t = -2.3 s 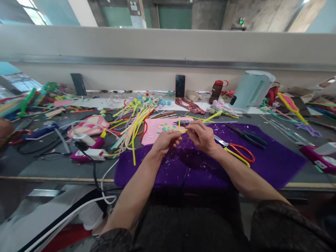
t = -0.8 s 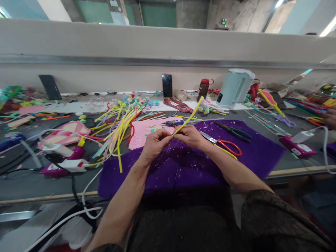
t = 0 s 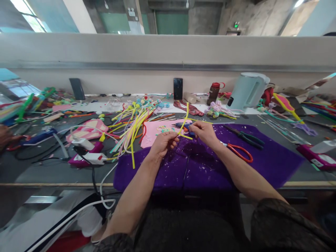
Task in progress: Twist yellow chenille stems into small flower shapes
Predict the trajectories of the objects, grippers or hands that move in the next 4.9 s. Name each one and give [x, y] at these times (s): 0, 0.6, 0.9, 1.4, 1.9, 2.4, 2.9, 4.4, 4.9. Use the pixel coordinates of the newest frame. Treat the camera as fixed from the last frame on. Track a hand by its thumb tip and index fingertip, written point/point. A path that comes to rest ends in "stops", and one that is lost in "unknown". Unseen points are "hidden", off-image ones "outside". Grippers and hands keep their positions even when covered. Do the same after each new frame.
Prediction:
yellow chenille stem: [185, 122] [187, 141] [188, 139] [188, 131] [190, 129] [189, 129] [187, 133] [202, 136] [200, 131]
left hand: [178, 134]/[177, 137] [181, 137]/[181, 141] [181, 138]/[182, 142] [184, 138]/[183, 138] [181, 133]/[183, 136] [184, 138]/[183, 140] [182, 136]/[183, 140] [180, 139]/[178, 141] [182, 139]/[179, 141]
right hand: [190, 128]/[189, 132] [185, 140]/[180, 138] [185, 140]/[180, 139] [186, 137]/[185, 137] [188, 134]/[190, 137] [187, 136]/[189, 138] [185, 138]/[189, 141] [184, 139]/[180, 138] [184, 139]/[183, 141]

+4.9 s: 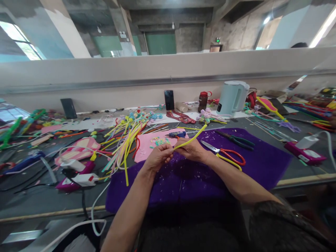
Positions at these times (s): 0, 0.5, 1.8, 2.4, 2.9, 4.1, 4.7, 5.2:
yellow chenille stem: [191, 140] [184, 133] [182, 132] [187, 132] [186, 133] [183, 136] [181, 134] [181, 151]

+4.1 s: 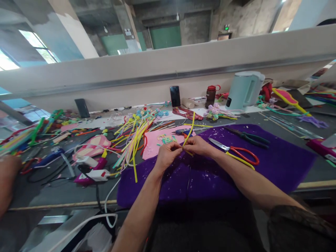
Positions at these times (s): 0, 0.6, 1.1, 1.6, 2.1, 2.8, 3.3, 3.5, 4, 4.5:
yellow chenille stem: [190, 133] [188, 131] [188, 149] [188, 150] [187, 147] [185, 140] [199, 137] [204, 152] [202, 139] [195, 130]
right hand: [184, 148]/[187, 152] [184, 151]/[177, 147] [184, 151]/[178, 148] [187, 150]/[180, 148] [185, 150]/[182, 148] [188, 141]/[187, 140] [184, 144]/[180, 139] [184, 148]/[179, 145] [184, 148]/[182, 148] [184, 144]/[185, 147]

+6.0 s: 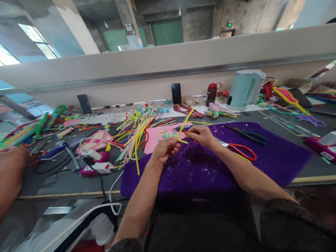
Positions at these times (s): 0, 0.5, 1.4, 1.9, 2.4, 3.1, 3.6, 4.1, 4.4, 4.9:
yellow chenille stem: [184, 125] [197, 127] [210, 133] [210, 134] [211, 134] [188, 136] [200, 140] [196, 128] [198, 132] [197, 124]
left hand: [179, 141]/[178, 142] [181, 143]/[180, 147] [182, 144]/[182, 151] [183, 146]/[180, 149] [183, 147]/[183, 148] [184, 147]/[186, 145] [183, 145]/[183, 147] [181, 144]/[181, 147] [183, 145]/[181, 149] [184, 144]/[183, 144]
right hand: [188, 136]/[187, 137] [185, 145]/[180, 142] [186, 148]/[182, 145] [186, 149]/[182, 147] [186, 146]/[185, 146] [187, 142]/[190, 145] [192, 137]/[189, 137] [189, 144]/[183, 138] [186, 145]/[183, 145] [186, 141]/[189, 145]

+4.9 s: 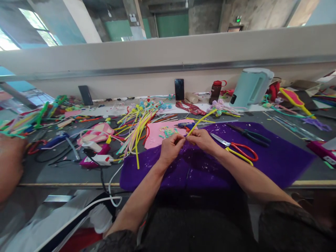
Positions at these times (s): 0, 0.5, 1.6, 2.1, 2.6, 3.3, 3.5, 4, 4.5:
yellow chenille stem: [200, 121] [196, 125] [198, 128] [201, 131] [201, 129] [200, 128] [199, 123] [187, 128] [201, 129]
left hand: [185, 140]/[184, 141] [184, 138]/[186, 141] [183, 141]/[184, 144] [185, 146]/[184, 150] [184, 144]/[184, 149] [186, 145]/[185, 146] [185, 141]/[186, 141] [184, 140]/[184, 140] [185, 143]/[183, 147]
right hand: [187, 138]/[190, 142] [187, 138]/[190, 142] [187, 141]/[182, 134] [188, 145]/[184, 145] [187, 142]/[185, 143] [188, 143]/[186, 143] [188, 138]/[186, 139] [189, 134]/[187, 136] [187, 144]/[184, 141]

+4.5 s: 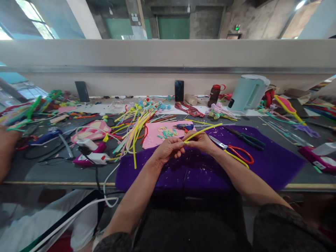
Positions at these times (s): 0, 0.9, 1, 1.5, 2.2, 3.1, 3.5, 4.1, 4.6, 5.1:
yellow chenille stem: [201, 131] [197, 130] [197, 130] [193, 131] [195, 129] [201, 132] [195, 129] [189, 127] [196, 127] [183, 122]
left hand: [185, 144]/[183, 148] [183, 141]/[184, 141] [183, 141]/[184, 141] [183, 142]/[183, 146] [181, 141]/[180, 145] [183, 145]/[182, 148] [185, 143]/[185, 145] [184, 143]/[184, 147] [185, 145]/[184, 146] [180, 140]/[180, 143]
right hand: [187, 145]/[184, 142] [184, 137]/[185, 140] [184, 137]/[185, 140] [185, 138]/[186, 141] [184, 143]/[180, 136] [185, 146]/[183, 145] [185, 140]/[187, 144] [187, 138]/[187, 141] [187, 138]/[186, 138] [191, 136]/[187, 133]

